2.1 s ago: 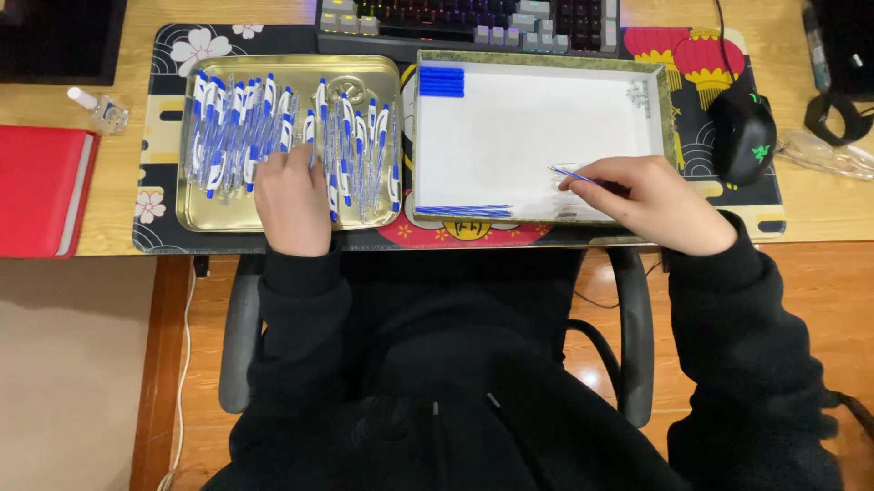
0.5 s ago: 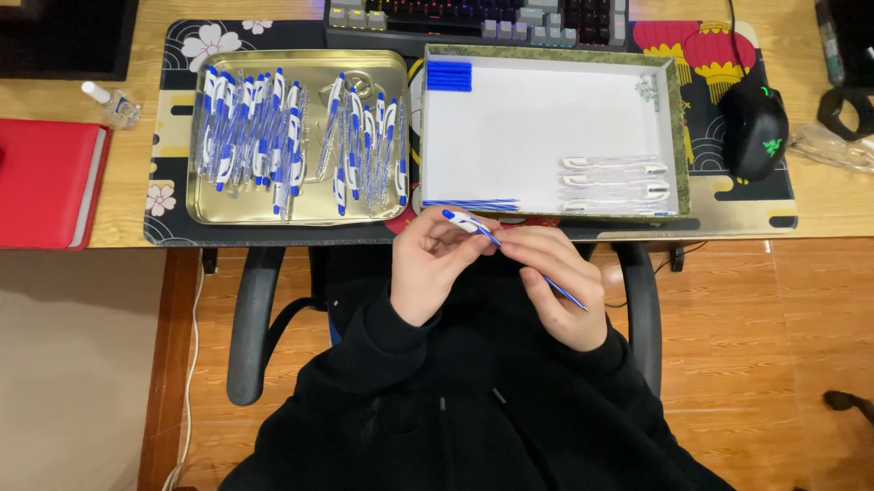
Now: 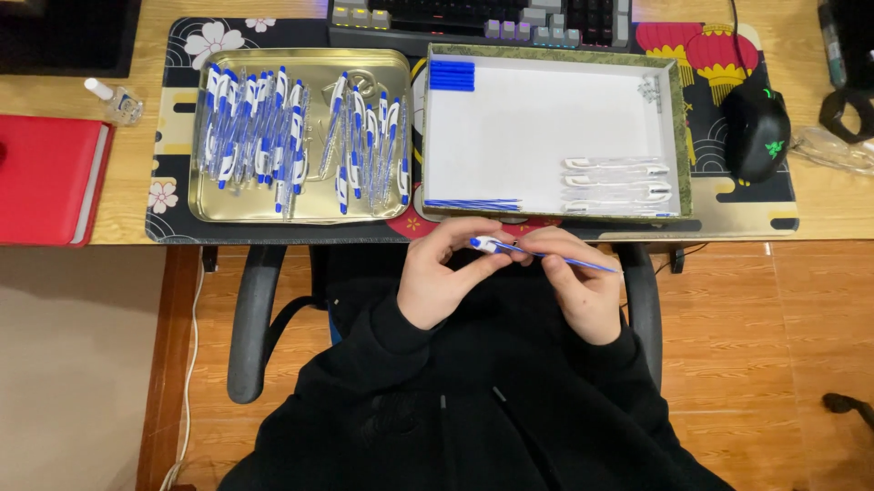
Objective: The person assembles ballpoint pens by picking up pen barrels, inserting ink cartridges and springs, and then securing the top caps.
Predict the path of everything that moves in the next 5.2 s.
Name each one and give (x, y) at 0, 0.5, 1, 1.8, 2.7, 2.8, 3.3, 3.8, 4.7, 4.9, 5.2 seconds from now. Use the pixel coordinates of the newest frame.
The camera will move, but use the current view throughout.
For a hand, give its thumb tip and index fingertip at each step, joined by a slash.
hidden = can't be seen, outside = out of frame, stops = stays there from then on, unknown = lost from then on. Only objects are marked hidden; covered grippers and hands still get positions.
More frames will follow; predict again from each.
blue ink refill used as a tool: (563, 259) (573, 255) (555, 260) (637, 213) (444, 42) (444, 45) (464, 53) (513, 164) (686, 132) (804, 79) (637, 159)
clear pen barrel with white clip: (492, 247) (500, 253) (505, 254) (524, 277) (523, 274) (523, 274) (514, 262) (496, 255) (620, 124) (731, 66) (595, 140)
blue pen plunger cap: (475, 243) (497, 253) (516, 254) (574, 186) (445, 57) (445, 59) (453, 62) stops
blue ink refill: hidden hidden hidden hidden hidden hidden hidden hidden (513, 208) (530, 191) (520, 181)
small metal spring: hidden hidden hidden hidden hidden hidden hidden hidden hidden (563, 162) (547, 154)
left hand: (510, 259)/(496, 224) (514, 264)/(513, 242) (512, 261)/(517, 242) (527, 280)/(542, 266) (515, 281)/(534, 266) (515, 282)/(534, 267) (512, 269)/(529, 255) (481, 239)/(491, 209) (486, 234)/(493, 229) (489, 230)/(496, 229) (484, 224)/(490, 221)
right hand: (546, 252)/(521, 246) (557, 248)/(522, 250) (512, 257)/(510, 239) (589, 201)/(593, 194) (443, 61)/(455, 54) (447, 60)/(458, 52) (468, 59)/(478, 69) (490, 166)/(481, 169) (606, 130)/(594, 124) (715, 58)/(692, 81) (559, 144)/(547, 144)

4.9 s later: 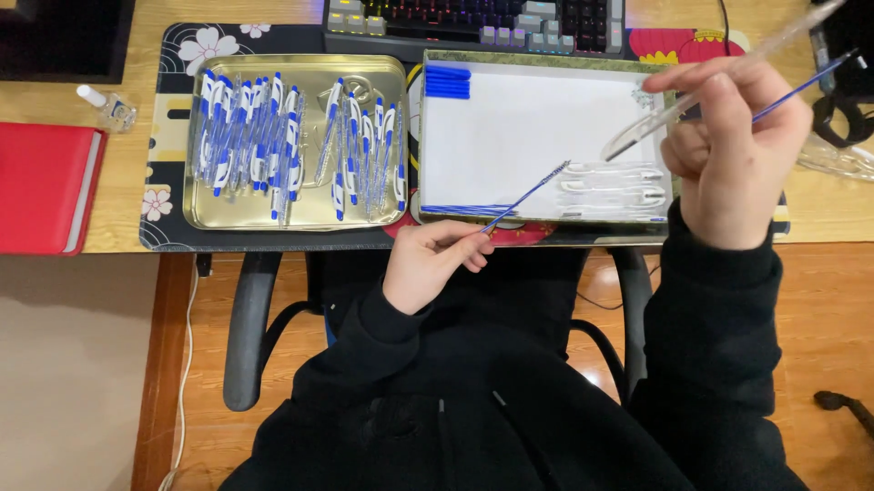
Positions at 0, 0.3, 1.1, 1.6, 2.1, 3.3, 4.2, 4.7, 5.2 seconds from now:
blue ink refill used as a tool: (792, 93) (630, 168) (671, 54) (654, 68) (695, 111) (605, 176) (616, 161) (650, 217) (619, 235)
clear pen barrel with white clip: (721, 79) (597, 147) (666, 44) (649, 56) (652, 83) (608, 166) (619, 171) stops
clear pen barrel with white clip: (354, 140) (354, 140) (354, 140) (354, 140) (354, 140) (354, 140) (355, 138) (347, 145) (375, 207)
blue pen plunger cap: hidden hidden hidden hidden hidden hidden hidden (359, 93) (335, 203)
blue ink refill: (524, 199) (514, 190) (472, 203) stops
small metal spring: (557, 170) (541, 163) hidden hidden hidden hidden hidden hidden hidden
left hand: (484, 238)/(491, 237) (479, 232)/(485, 228) (423, 197)/(429, 193) (423, 197)/(429, 194) (428, 198)/(434, 195) (386, 185)/(391, 179) (349, 183)/(348, 176) (338, 183)/(328, 178) (373, 200)/(360, 192)
right hand: (705, 71)/(683, 93) (553, 153)/(541, 153) (657, 70)/(680, 67) (655, 80)/(679, 85) (671, 114)/(661, 89) (590, 205)/(586, 196) (593, 177)/(584, 172) (605, 217)/(593, 217) (610, 222)/(568, 218)

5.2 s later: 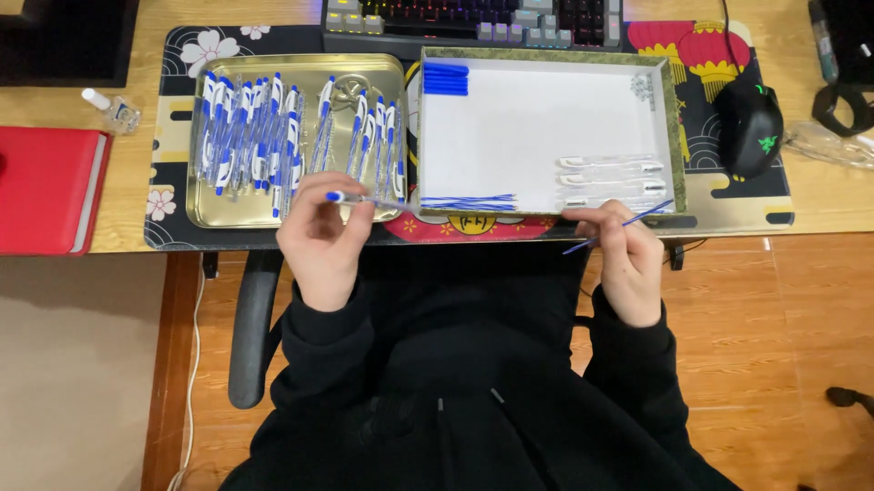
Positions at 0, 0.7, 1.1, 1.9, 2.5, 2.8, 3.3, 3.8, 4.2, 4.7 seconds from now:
blue ink refill used as a tool: (617, 226) (558, 273) (538, 273) (577, 233) (570, 243) (598, 213) (462, 31) (473, 35) (503, 130) (558, 213)
clear pen barrel with white clip: (374, 202) (488, 238) (483, 229) (504, 245) (521, 254) (516, 260) (516, 255) (511, 255) (503, 251) (507, 207)
blue pen plunger cap: (333, 196) (470, 209) (459, 216) (508, 235) (527, 251) (548, 200) (452, 54) (447, 65) stops
left hand: (371, 194)/(359, 187) (482, 234)/(480, 215) (482, 233)/(477, 213) (510, 255)/(510, 233) (517, 263)/(523, 246) (519, 261)/(528, 251) (513, 265)/(525, 254) (509, 265)/(521, 250) (506, 260)/(515, 246) (442, 204)/(448, 188)
right hand: (607, 213)/(566, 210) (528, 257)/(508, 242) (515, 251)/(498, 234) (581, 219)/(541, 228) (536, 236)/(522, 234) (554, 200)/(552, 191) (466, 49)/(472, 51) (475, 45)/(478, 49) (491, 135)/(480, 132) (539, 219)/(518, 196)

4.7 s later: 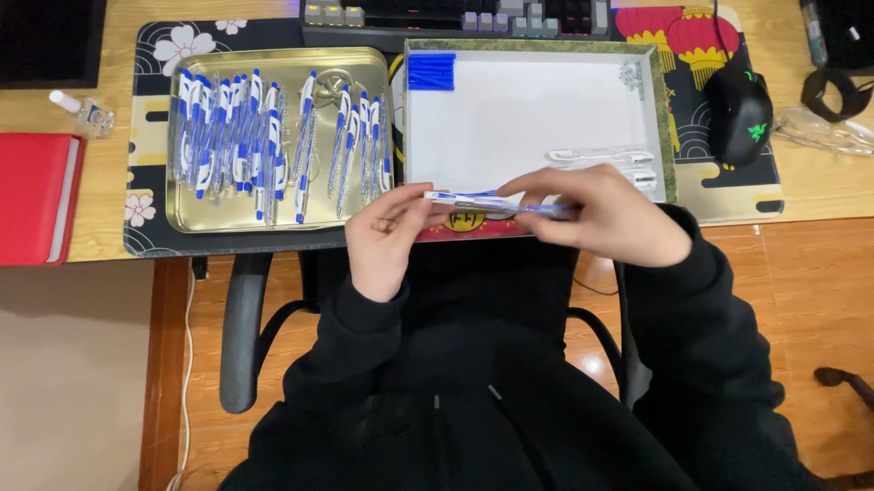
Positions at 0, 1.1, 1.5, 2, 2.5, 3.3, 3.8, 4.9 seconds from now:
blue ink refill used as a tool: (546, 209) (579, 160) (689, 51) (646, 31) (637, 45) (622, 68) (614, 86) (618, 72)
clear pen barrel with white clip: (494, 203) (569, 147) (685, 44) (649, 31) (636, 44) (616, 65) (613, 81) (609, 62)
blue ink refill: hidden (494, 189) (467, 176) (463, 186) (463, 186) (472, 183) (470, 176) (470, 176)
small metal spring: hidden (515, 170) hidden hidden hidden (572, 67) stops
left hand: (428, 202)/(434, 185) (468, 222)/(476, 215) (418, 196)/(420, 185) (424, 195)/(425, 181) (446, 206)/(446, 191) (457, 209)/(458, 185) stops
right hand: (527, 215)/(505, 192) (528, 159)/(521, 158) (637, 62)/(639, 67) (645, 45)/(657, 24) (643, 32)/(664, 53) (613, 85)/(627, 79) (625, 95)/(640, 96) (610, 80)/(619, 78)

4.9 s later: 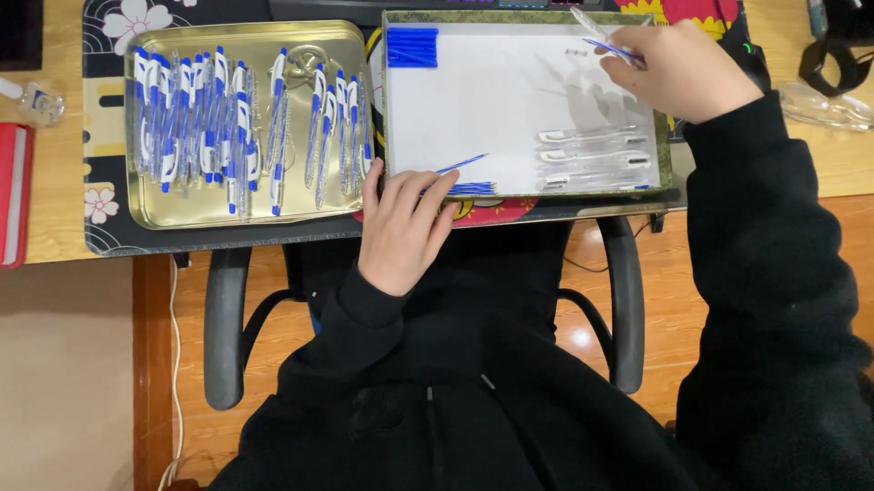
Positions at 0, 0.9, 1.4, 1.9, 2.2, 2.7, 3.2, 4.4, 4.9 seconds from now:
blue ink refill used as a tool: (615, 49) (625, 95) (624, 140) (630, 96) (572, 55) (628, 39) (613, 115) (637, 28) (603, 88)
clear pen barrel with white clip: (604, 37) (589, 131) stops
blue ink refill: (455, 165) (455, 165) (455, 165) (455, 165) (455, 165) (451, 166) (462, 181) (447, 183) (447, 183)
left hand: (450, 202)/(452, 173) (449, 204)/(452, 179) (450, 204)/(452, 180) (449, 205)/(453, 181) (448, 205)/(452, 180) (456, 195)/(443, 175) (460, 197)/(443, 189) (373, 169)/(372, 151) (345, 161)/(345, 146)
right hand: (605, 58)/(615, 55) (608, 127)/(608, 117) (612, 162)/(624, 154) (612, 110)/(616, 103) (584, 56)/(600, 57) (634, 35)/(647, 39) (600, 127)/(604, 114) (634, 31)/(651, 34) (614, 91)/(626, 86)

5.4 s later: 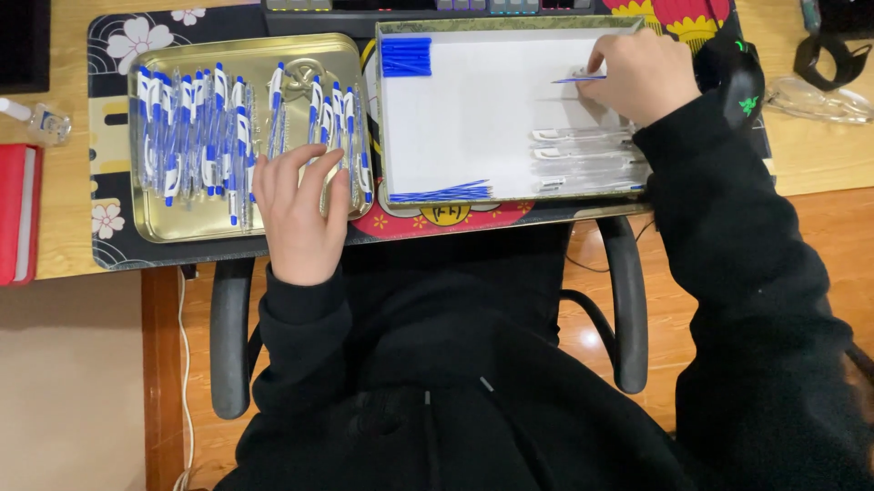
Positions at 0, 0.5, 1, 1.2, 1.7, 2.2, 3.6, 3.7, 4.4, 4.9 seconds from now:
blue ink refill used as a tool: (580, 79) (638, 40) (601, 93) (608, 105) (547, 244) (581, 246) (542, 244) (543, 242) hidden hidden
clear pen barrel with white clip: (315, 123) (315, 123) (299, 145) (294, 138) (482, 265) (481, 256) (474, 260) (476, 266) (486, 275) (494, 268)
blue pen plunger cap: hidden hidden hidden (322, 79) (411, 144) (493, 203) (466, 244) (471, 251) (510, 262) (538, 158)
left hand: (340, 171)/(342, 156) (328, 163)/(322, 148) (318, 166)/(309, 168) (306, 162)/(299, 157) (484, 261)/(494, 247) (473, 244)/(487, 232) (479, 258)/(470, 236) (483, 265)/(474, 243) (494, 274)/(491, 252) (494, 269)/(504, 251)
right hand: (585, 74)/(603, 67) (642, 34)/(656, 31) (590, 87)/(589, 83) (585, 107)/(566, 117) (510, 235)/(500, 241) (568, 225)/(523, 196) (520, 242)/(494, 247) (522, 242)/(495, 251) (499, 262)/(504, 253) (534, 154)/(547, 150)

